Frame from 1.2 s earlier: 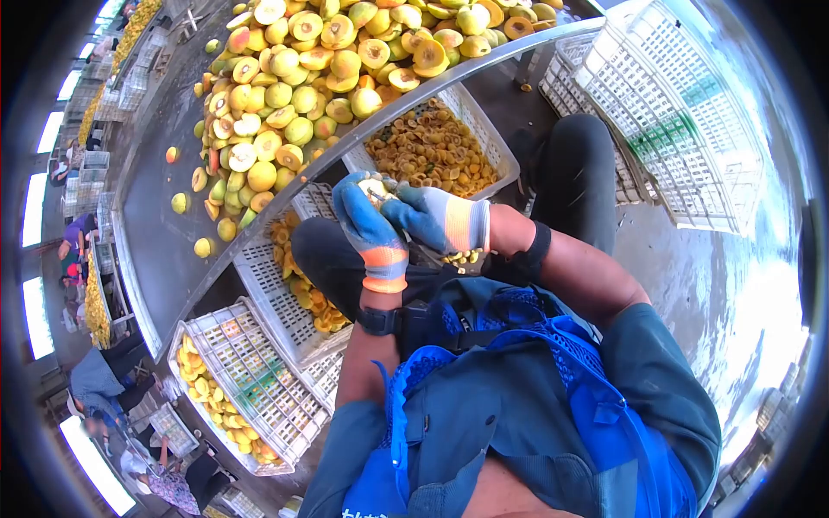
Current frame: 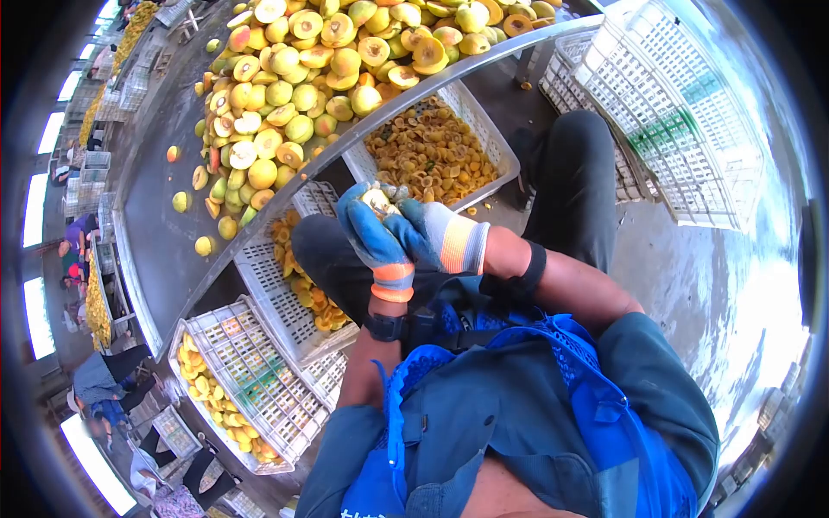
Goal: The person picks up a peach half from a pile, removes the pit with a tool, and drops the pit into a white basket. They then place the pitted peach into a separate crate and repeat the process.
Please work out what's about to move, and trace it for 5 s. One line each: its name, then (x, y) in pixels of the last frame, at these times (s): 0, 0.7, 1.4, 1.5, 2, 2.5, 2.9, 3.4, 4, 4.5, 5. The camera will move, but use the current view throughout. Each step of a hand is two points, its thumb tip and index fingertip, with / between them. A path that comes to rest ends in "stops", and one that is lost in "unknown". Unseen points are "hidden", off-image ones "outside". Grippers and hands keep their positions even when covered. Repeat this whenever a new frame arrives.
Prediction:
metal pitting tool: (392, 210) (385, 214) (398, 223) (399, 219) (404, 224) (409, 223) (410, 225) (402, 207) hidden hidden (431, 175)
yellow peach half: (378, 202) (379, 205) (398, 214) (399, 210) (404, 215) (408, 214) (408, 213) (321, 230) hidden hidden hidden
left hand: (353, 204)/(369, 189) (335, 189)/(376, 189) (369, 186)/(400, 200) (368, 184)/(398, 198) (373, 192)/(400, 202) (372, 192)/(405, 199) (373, 190)/(409, 198) (281, 224)/(309, 209) (404, 197)/(400, 188) (392, 161)/(376, 158) (363, 94)/(349, 86)
right hand: (389, 224)/(387, 214) (390, 223)/(389, 236) (399, 228)/(408, 248) (401, 234)/(411, 248) (405, 231)/(421, 254) (409, 236)/(421, 253) (419, 224)/(433, 251) (411, 234)/(407, 237) (412, 219)/(431, 214) (431, 195)/(446, 192) (430, 183)/(441, 185)

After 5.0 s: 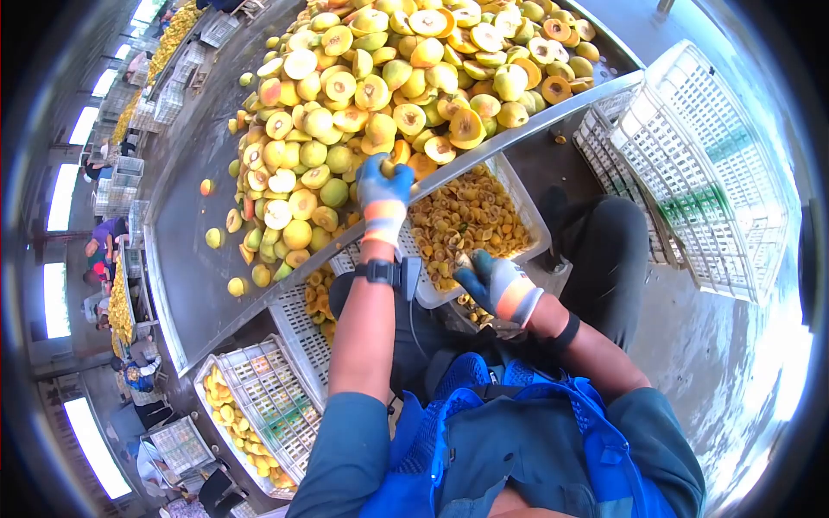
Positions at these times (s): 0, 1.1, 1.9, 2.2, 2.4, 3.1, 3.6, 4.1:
metal pitting tool: (464, 263) (428, 279) (429, 292) (429, 295) (433, 297) (434, 311) (434, 306) (456, 293)
pale yellow peach half: (391, 167) (419, 273) (423, 285) (425, 284) (430, 283) (437, 293) (351, 304) hidden
left hand: (399, 169)/(384, 157) (387, 274)/(400, 253) (399, 285)/(414, 269) (405, 281)/(419, 269) (407, 284)/(422, 269) (397, 272)/(432, 279) (360, 298)/(329, 287) (368, 194)/(350, 179)
right hand: (462, 273)/(473, 271) (434, 300)/(448, 291) (435, 304)/(431, 308) (438, 308)/(431, 303) (437, 311)/(436, 322) (441, 319)/(450, 342) (438, 319)/(449, 321) (456, 306)/(465, 298)

